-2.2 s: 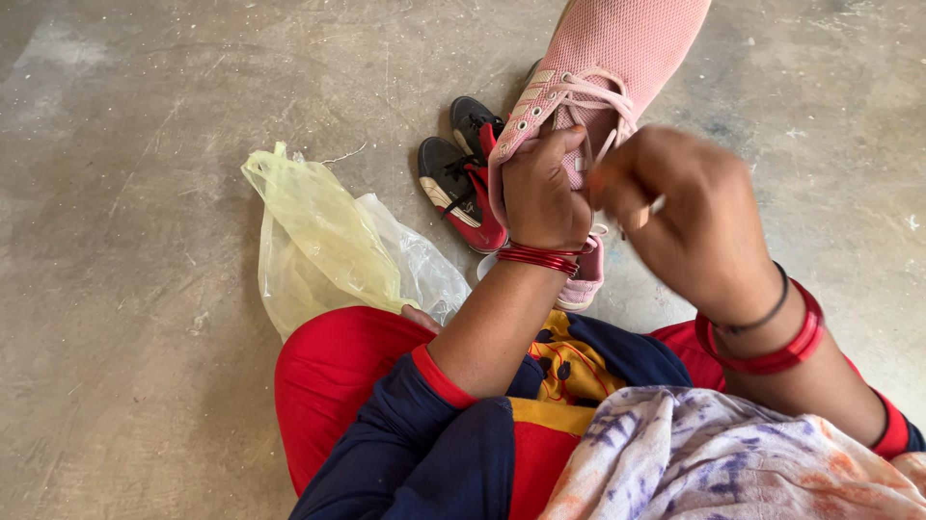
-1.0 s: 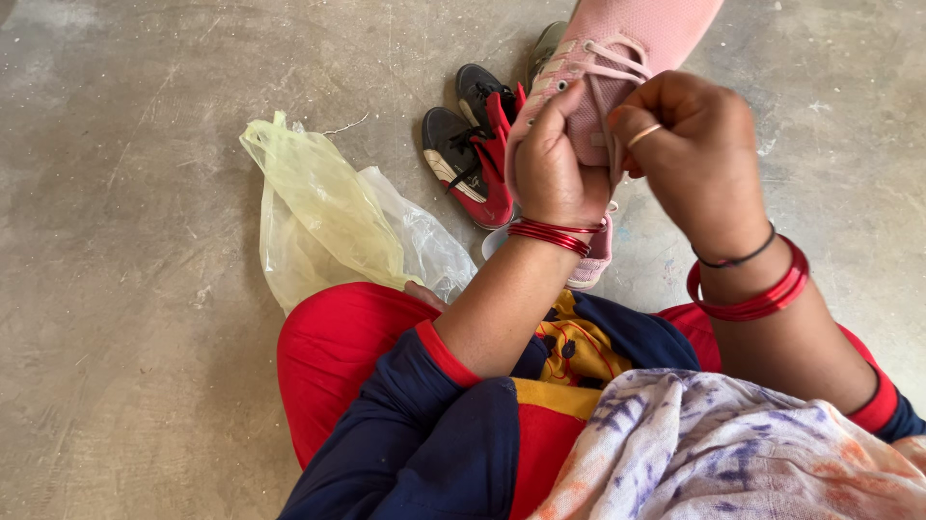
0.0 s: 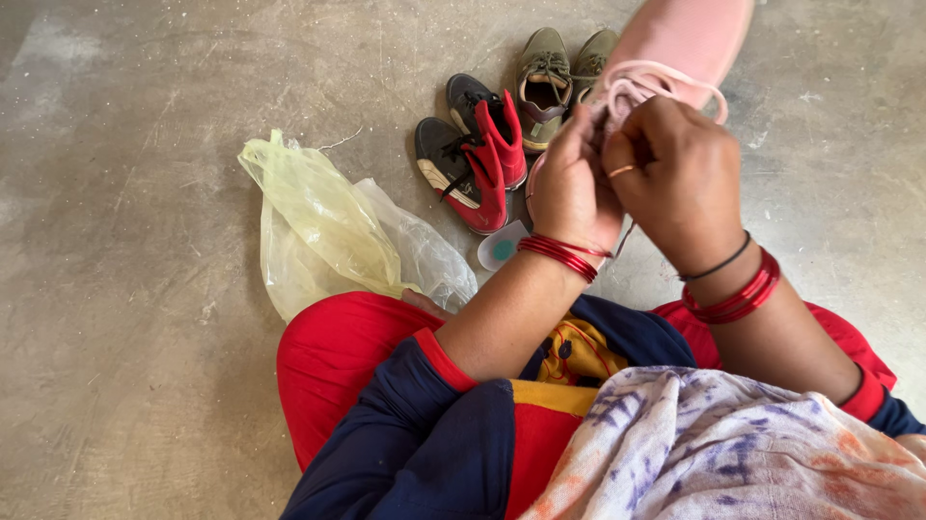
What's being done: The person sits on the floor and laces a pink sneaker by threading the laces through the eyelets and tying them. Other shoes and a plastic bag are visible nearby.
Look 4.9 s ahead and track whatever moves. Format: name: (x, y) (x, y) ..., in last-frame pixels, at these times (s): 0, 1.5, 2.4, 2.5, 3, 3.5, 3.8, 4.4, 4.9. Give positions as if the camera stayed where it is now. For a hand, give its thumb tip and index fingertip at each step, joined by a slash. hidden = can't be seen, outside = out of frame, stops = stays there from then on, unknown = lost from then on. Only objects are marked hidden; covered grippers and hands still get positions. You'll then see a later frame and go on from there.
pink mesh sneaker: (651, 84) (638, 65) (626, 62) (621, 59) (620, 60) (621, 66) (609, 68) (629, 64) (624, 60)
pink shoelace: (637, 84) (620, 83) (601, 90) (606, 85) (607, 87) (609, 93) (600, 94) (608, 93) (614, 86)
left hand: (576, 107)/(609, 100) (545, 94)/(592, 73) (554, 82)/(589, 73) (555, 87)/(580, 73) (553, 86)/(577, 65) (556, 91)/(580, 70) (550, 88)/(573, 66) (550, 93)/(581, 81) (529, 91)/(569, 68)
right hand: (618, 136)/(634, 140) (626, 137)/(626, 126) (605, 138)/(604, 118) (652, 116)/(642, 98) (617, 128)/(635, 130) (602, 146)/(619, 148) (600, 153)/(628, 172) (574, 182)/(590, 184) (647, 100)/(650, 81)

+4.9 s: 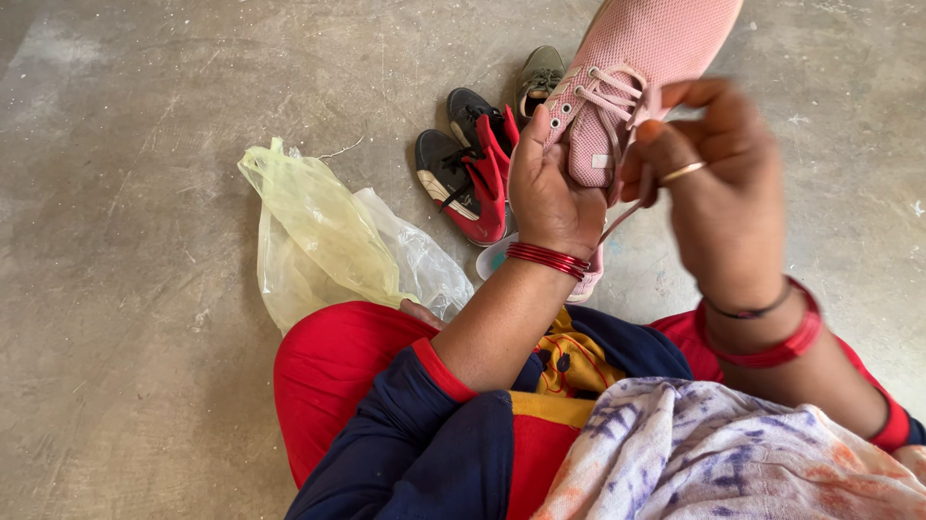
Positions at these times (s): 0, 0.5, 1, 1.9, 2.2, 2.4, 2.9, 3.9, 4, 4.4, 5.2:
pink mesh sneaker: (625, 81) (638, 77) (607, 81) (635, 82) (640, 85) (657, 80) (634, 79) (627, 86) (638, 82) (642, 83) (626, 85)
pink shoelace: (616, 107) (604, 109) (596, 89) (609, 97) (611, 94) (626, 76) (614, 88) (609, 109) (603, 108) (589, 103) (594, 114)
left hand: (533, 109)/(572, 87) (577, 123)/(603, 106) (554, 106)/(574, 80) (593, 122)/(600, 107) (603, 118)/(612, 107) (607, 114)/(632, 107) (577, 100)/(597, 89) (540, 116)/(567, 90) (551, 117)/(583, 95) (562, 117)/(610, 98) (543, 114)/(578, 107)
right hand: (649, 121)/(651, 103) (637, 87)/(632, 54) (614, 239)/(634, 214) (608, 189)/(626, 177) (630, 163)/(617, 173) (646, 106)/(635, 79) (603, 165)/(627, 154) (669, 127)/(662, 115) (640, 114)/(637, 99) (622, 105)/(621, 99) (580, 169)/(581, 156)

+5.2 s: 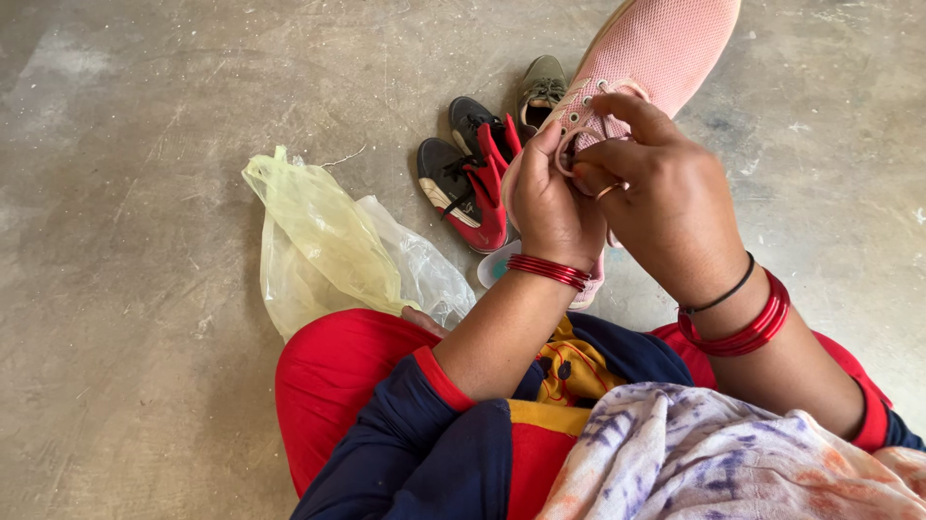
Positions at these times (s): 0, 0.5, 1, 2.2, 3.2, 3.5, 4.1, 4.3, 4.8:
pink mesh sneaker: (628, 90) (638, 88) (646, 87) (658, 87) (637, 85) (643, 87) (617, 75) (617, 79) (604, 79)
pink shoelace: (596, 118) (617, 113) (623, 105) (609, 102) (613, 123) (603, 108) (602, 107) (595, 111) (576, 108)
left hand: (546, 117)/(580, 111) (546, 118)/(596, 104) (553, 118)/(606, 102) (578, 129)/(596, 129) (549, 119)/(575, 102) (564, 125)/(587, 122) (543, 110)/(576, 89) (544, 116)/(575, 98) (537, 106)/(563, 103)
right hand: (582, 172)/(583, 160) (610, 143)/(615, 125) (616, 141)/(627, 137) (610, 121)/(613, 101) (648, 124)/(668, 96) (592, 125)/(606, 125) (661, 80)/(703, 50) (619, 115)/(632, 95) (577, 113)/(585, 117)

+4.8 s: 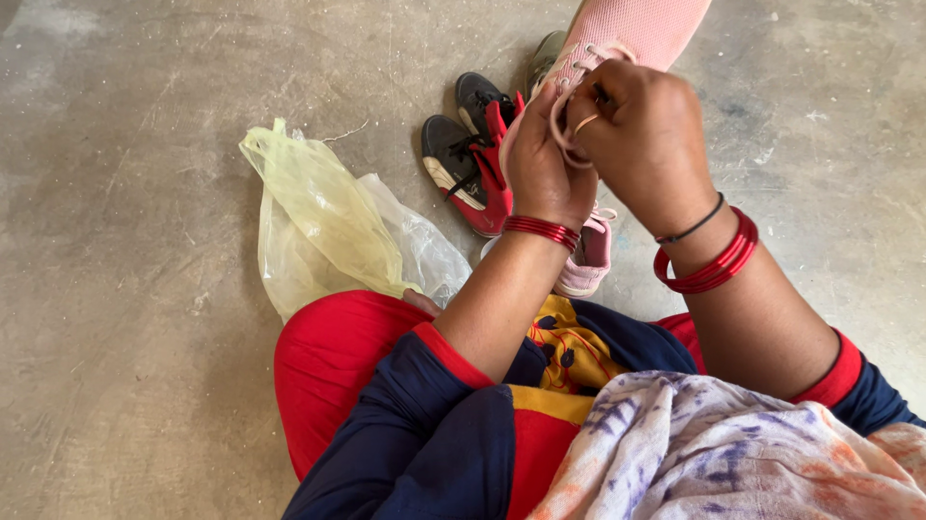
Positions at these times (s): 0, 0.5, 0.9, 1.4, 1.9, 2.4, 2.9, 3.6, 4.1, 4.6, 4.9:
pink mesh sneaker: (611, 61) (600, 61) (623, 59) (589, 69) (605, 63) (607, 65) (605, 53) (597, 52) (599, 57) stops
pink shoelace: (582, 90) (599, 80) (588, 75) (564, 80) (567, 86) (572, 87) (579, 81) (578, 83) (575, 82) (589, 78) (597, 78)
left hand: (541, 88)/(568, 85) (534, 84)/(562, 63) (546, 91)/(577, 83) (534, 77)/(562, 66) (534, 91)/(558, 85) (535, 104)/(567, 86) (532, 92)/(565, 75) (525, 92)/(561, 70) stops
right hand: (582, 95)/(590, 100) (661, 78)/(663, 86) (575, 102)/(596, 99) (579, 94)/(586, 102) (573, 109)/(570, 115) (576, 114)/(578, 114) (607, 83)/(601, 84) (580, 137)/(606, 132) (569, 212)/(554, 205) (710, 43)/(700, 56) (743, 29)/(731, 49)

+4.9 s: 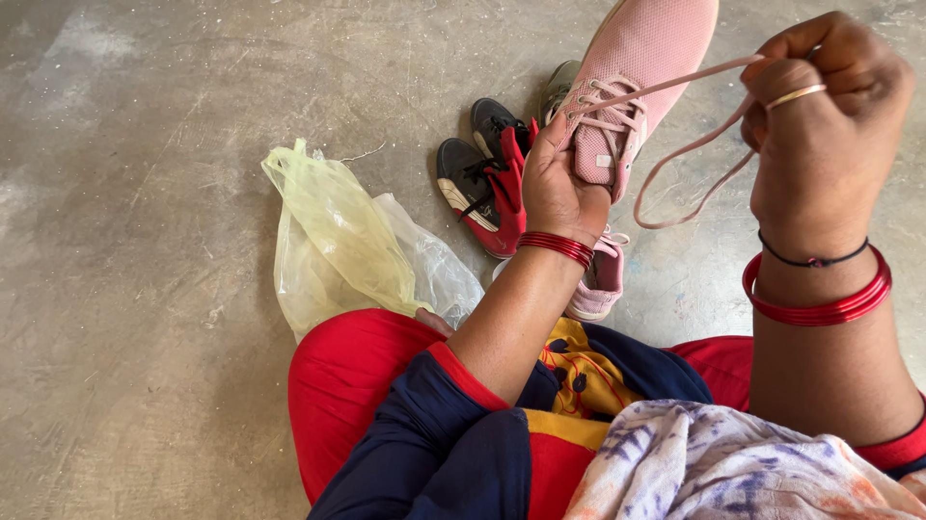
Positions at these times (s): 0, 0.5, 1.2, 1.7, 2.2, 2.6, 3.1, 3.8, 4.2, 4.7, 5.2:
left hand: (552, 111)/(586, 90) (552, 110)/(590, 90) (546, 108)/(585, 87) (551, 109)/(592, 87) (558, 107)/(594, 91) (555, 108)/(593, 86) (562, 108)/(589, 94) (601, 123)/(606, 95) (612, 121)/(609, 94) (595, 125)/(603, 110) (543, 122)/(594, 105)
right hand: (772, 66)/(760, 85) (750, 83)/(723, 60) (653, 145)/(652, 134) (646, 144)/(646, 133) (643, 132)/(646, 143) (647, 134)/(653, 134) (638, 134)/(638, 133) (651, 137)/(656, 136) (638, 133)/(627, 120) (631, 136)/(635, 142) (644, 144)/(637, 143)

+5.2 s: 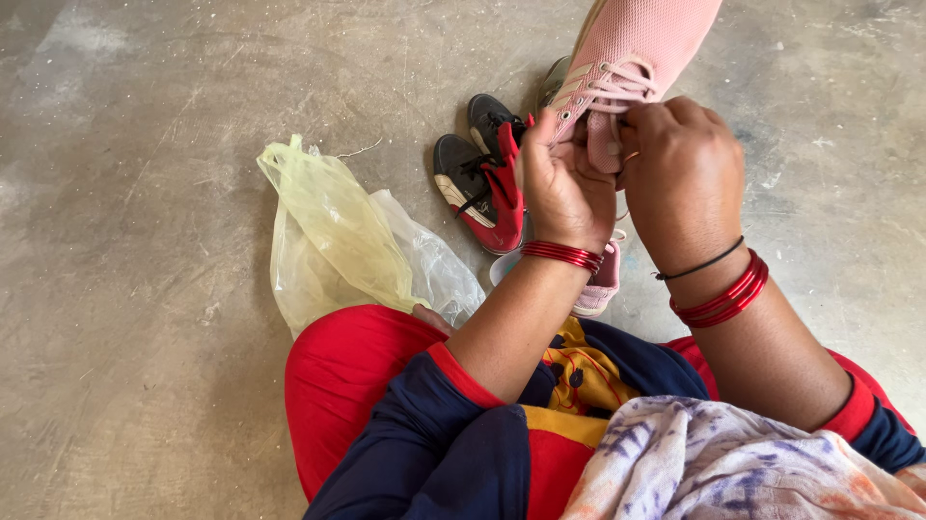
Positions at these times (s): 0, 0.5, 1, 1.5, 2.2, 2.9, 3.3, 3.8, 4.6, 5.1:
pink mesh sneaker: (625, 66) (626, 62) (619, 61) (621, 63) (629, 69) (631, 66) (637, 64) (656, 68) (675, 74) (682, 78)
pink shoelace: (616, 87) (612, 83) (607, 90) (612, 89) (615, 113) (617, 95) (618, 99) (625, 104) (640, 97) (646, 95)
left hand: (542, 116)/(593, 99) (564, 101)/(608, 91) (547, 101)/(587, 75) (549, 103)/(587, 79) (550, 111)/(579, 84) (552, 107)/(591, 81) (552, 101)/(609, 74) (542, 120)/(609, 100) (563, 111)/(614, 102) (576, 116)/(606, 113)
right hand: (643, 138)/(636, 138) (581, 175)/(584, 155) (638, 137)/(636, 131) (627, 148)/(627, 139) (512, 298)/(499, 286) (608, 162)/(610, 150) (548, 211)/(546, 194) (615, 166)/(594, 144) (612, 141)/(627, 152) (616, 137)/(621, 141)

